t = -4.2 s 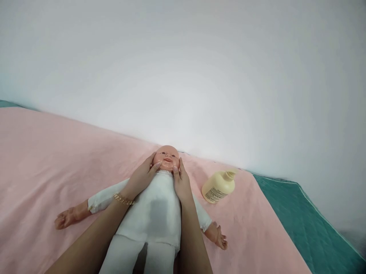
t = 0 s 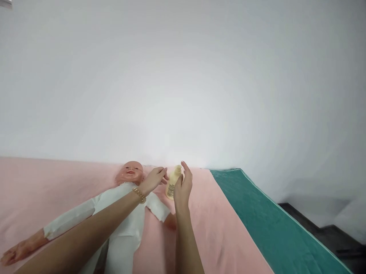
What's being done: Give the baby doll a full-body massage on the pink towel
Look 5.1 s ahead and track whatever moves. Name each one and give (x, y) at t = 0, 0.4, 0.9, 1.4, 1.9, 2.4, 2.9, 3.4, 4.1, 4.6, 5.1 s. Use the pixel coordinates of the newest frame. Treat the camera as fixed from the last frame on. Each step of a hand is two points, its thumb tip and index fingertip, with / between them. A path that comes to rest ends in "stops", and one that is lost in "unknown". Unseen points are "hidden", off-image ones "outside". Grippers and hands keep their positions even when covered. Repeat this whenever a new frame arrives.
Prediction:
baby doll in white outfit: (126, 221) (126, 221) (126, 221) (126, 221) (126, 221) (122, 224) (121, 225) (124, 224) (121, 225) stops
left hand: (170, 166)/(167, 176) (175, 159)/(175, 171) (174, 168)/(172, 163) unknown
right hand: (183, 175)/(182, 162) (177, 181)/(177, 164) (171, 178)/(173, 163) (131, 206)/(112, 195) (106, 213)/(115, 189) (122, 205)/(126, 188) (137, 197)/(140, 187) (136, 197)/(135, 187) (116, 210)/(118, 193) (139, 196)/(144, 187) (137, 198)/(142, 188)

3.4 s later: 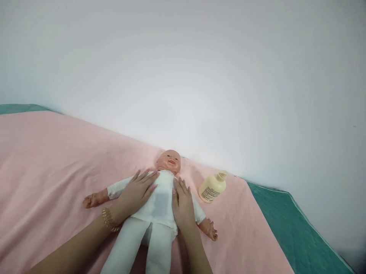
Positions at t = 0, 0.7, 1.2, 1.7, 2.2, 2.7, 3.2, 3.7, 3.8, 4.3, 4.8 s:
left hand: (155, 185)/(160, 174) (145, 181)/(152, 173) (164, 210)/(168, 210) (164, 204)/(171, 193) (150, 183)/(152, 171) (146, 180)/(150, 172) (165, 215)/(171, 218) (160, 199)/(167, 190) (156, 189)/(163, 180) (141, 180)/(145, 172) (143, 181)/(145, 173)
right hand: (175, 190)/(174, 178) (159, 198)/(161, 181) (177, 190)/(180, 181) (175, 191)/(179, 181) (159, 201)/(153, 187) (158, 200)/(154, 187) (176, 191)/(178, 180) (177, 191)/(180, 181) (176, 191)/(178, 180) (140, 224)/(134, 208) (161, 195)/(169, 178)

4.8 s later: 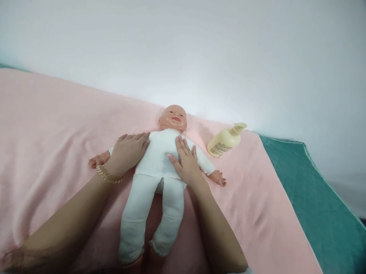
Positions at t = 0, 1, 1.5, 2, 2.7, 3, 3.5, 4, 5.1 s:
left hand: (147, 142)/(149, 134) (128, 164)/(132, 157) unknown
right hand: (168, 154)/(175, 137) (193, 183)/(196, 164) (226, 181)/(215, 178) (231, 160)/(228, 154) (174, 173)/(172, 161) (182, 170)/(184, 158) (230, 165)/(227, 158) (209, 164)/(216, 154) (218, 163)/(223, 154)

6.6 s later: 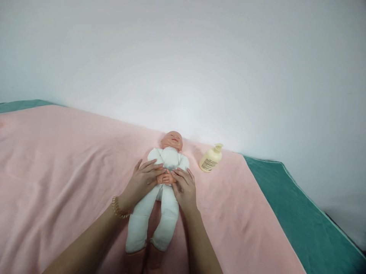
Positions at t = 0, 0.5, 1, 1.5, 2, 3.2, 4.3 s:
left hand: (158, 176)/(166, 172) (117, 154)/(121, 152) (120, 152)/(123, 150) (160, 176)/(165, 169) (161, 176)/(166, 171) (135, 156)/(138, 151) (148, 163)/(150, 155)
right hand: (174, 181)/(170, 173) (212, 174)/(213, 171) (213, 174)/(214, 172) (176, 179)/(178, 170) (174, 180)/(173, 171) (207, 171)/(210, 166) (191, 173)/(196, 166)

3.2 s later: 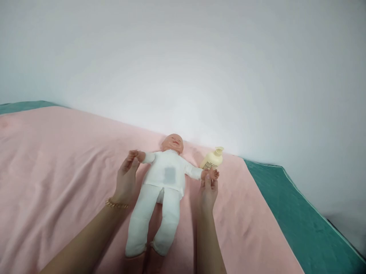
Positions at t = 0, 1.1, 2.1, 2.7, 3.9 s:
left hand: (137, 158)/(140, 153) (150, 165)/(151, 157) (160, 176)/(163, 169) (160, 179)/(166, 174) (127, 154)/(129, 149)
right hand: (208, 174)/(210, 169) (192, 175)/(196, 169) (189, 176)/(196, 168) (175, 181)/(172, 174) (213, 178)/(215, 174)

